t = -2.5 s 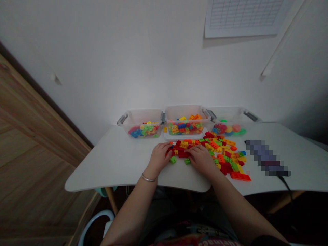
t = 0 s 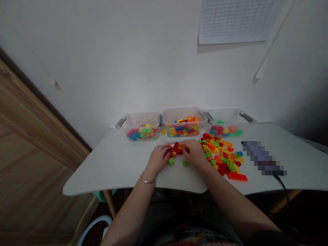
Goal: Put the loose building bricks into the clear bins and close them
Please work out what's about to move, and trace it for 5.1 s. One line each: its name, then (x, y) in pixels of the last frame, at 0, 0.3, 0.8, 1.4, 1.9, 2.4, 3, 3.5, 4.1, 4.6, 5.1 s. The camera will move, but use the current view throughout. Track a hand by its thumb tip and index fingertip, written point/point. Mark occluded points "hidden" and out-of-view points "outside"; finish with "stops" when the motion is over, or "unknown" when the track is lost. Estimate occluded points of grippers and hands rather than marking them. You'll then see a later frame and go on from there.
yellow brick: hidden hidden (187, 148) (183, 128) (190, 112) (189, 119) hidden hidden hidden hidden hidden
red brick: (179, 151) (179, 151) (179, 151) (179, 151) (179, 151) (179, 151) (179, 151) (179, 151) (181, 149) (194, 117) (195, 116)
right hand: (184, 148)/(180, 146) (185, 150)/(183, 149) (186, 151)/(186, 151) (187, 132)/(187, 132) (192, 114)/(193, 114) (191, 119)/(192, 119) (182, 132)/(181, 132) (180, 153)/(180, 151) (183, 150)/(183, 149) (197, 119)/(198, 119) (190, 118)/(192, 118)

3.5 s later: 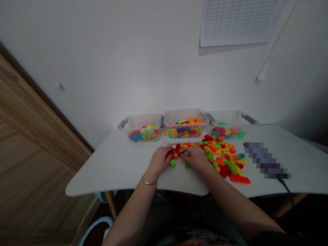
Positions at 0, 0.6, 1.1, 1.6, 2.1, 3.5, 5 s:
red brick: (180, 153) (182, 150) (195, 118) (196, 118) hidden hidden hidden
small yellow brick: hidden hidden (185, 146) (185, 146) (185, 146) (184, 146) (193, 119)
right hand: (182, 154)/(181, 153) (184, 152)/(184, 151) (199, 121)/(200, 121) (191, 120)/(194, 119) (192, 118)/(192, 118) (184, 153)/(181, 150) (193, 119)/(193, 118)

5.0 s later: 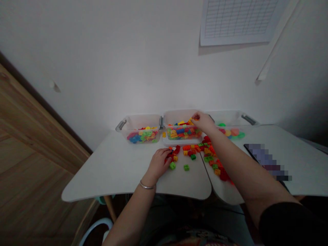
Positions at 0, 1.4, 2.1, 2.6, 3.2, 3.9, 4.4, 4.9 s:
bunch of mixed colorful bricks: hidden (214, 152) (211, 152) (209, 152) (194, 153) (190, 155) stops
left hand: (170, 158)/(173, 152) (171, 158)/(173, 151) (172, 158)/(174, 152) (173, 160)/(176, 151) (177, 167)/(178, 153) (177, 165)/(175, 151) stops
right hand: (192, 120)/(193, 119) (203, 156)/(207, 145) (200, 153)/(204, 146) (199, 151)/(203, 146) (189, 150)/(188, 146) (193, 147)/(196, 138) (198, 149)/(203, 143) (198, 150)/(200, 146)

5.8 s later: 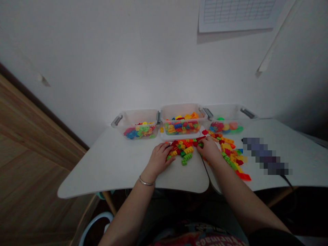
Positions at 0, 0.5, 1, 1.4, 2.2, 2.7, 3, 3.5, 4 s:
small green toy piece: hidden hidden (181, 149) (177, 150) (143, 121) hidden hidden hidden hidden
left hand: (174, 158)/(174, 147) (174, 156)/(174, 147) (171, 150)/(172, 142) (177, 150)/(178, 148) (143, 121)/(141, 122) (150, 123)/(146, 115) (168, 143)/(168, 137) (168, 148)/(169, 143) (169, 149)/(171, 145)
right hand: (198, 146)/(198, 143) (198, 142)/(198, 143) (183, 149)/(182, 148) (182, 152)/(181, 151) (181, 153)/(180, 153) (182, 153)/(181, 152) (188, 149)/(186, 143) (198, 147)/(201, 138) (198, 145)/(203, 141)

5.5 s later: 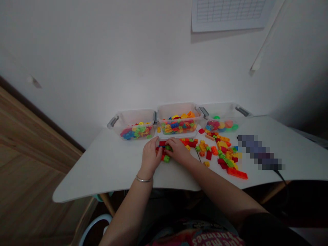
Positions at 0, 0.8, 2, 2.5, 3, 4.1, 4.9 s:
handful of red, yellow and green bricks: (168, 149) (175, 154) (175, 154) (175, 154) hidden hidden hidden
handful of orange, yellow and green bricks: hidden (201, 145) (193, 144) (191, 144) (180, 145) (177, 149) (177, 149)
short red brick: hidden hidden hidden hidden (201, 150) hidden (202, 138)
left hand: (160, 147)/(159, 137) (165, 150)/(168, 143) stops
right hand: (165, 151)/(164, 146) (192, 149)/(196, 140) (191, 138)/(191, 138) (188, 138)/(189, 138) (176, 136)/(175, 137) (195, 148)/(193, 140) (200, 142)/(203, 139)

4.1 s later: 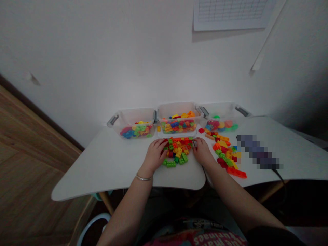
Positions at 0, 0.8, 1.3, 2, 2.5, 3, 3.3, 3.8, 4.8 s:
short red brick: hidden (202, 138) (192, 112) (188, 114) hidden hidden hidden hidden hidden
small orange brick: hidden hidden hidden hidden hidden (190, 146) (189, 146) (193, 137) (188, 112)
right hand: (195, 147)/(192, 139) (200, 141)/(203, 138) (193, 116)/(195, 114) (186, 113)/(185, 114) (189, 136)/(187, 132) (188, 148)/(186, 144) (188, 148)/(186, 146) (192, 139)/(195, 140) (186, 113)/(186, 113)

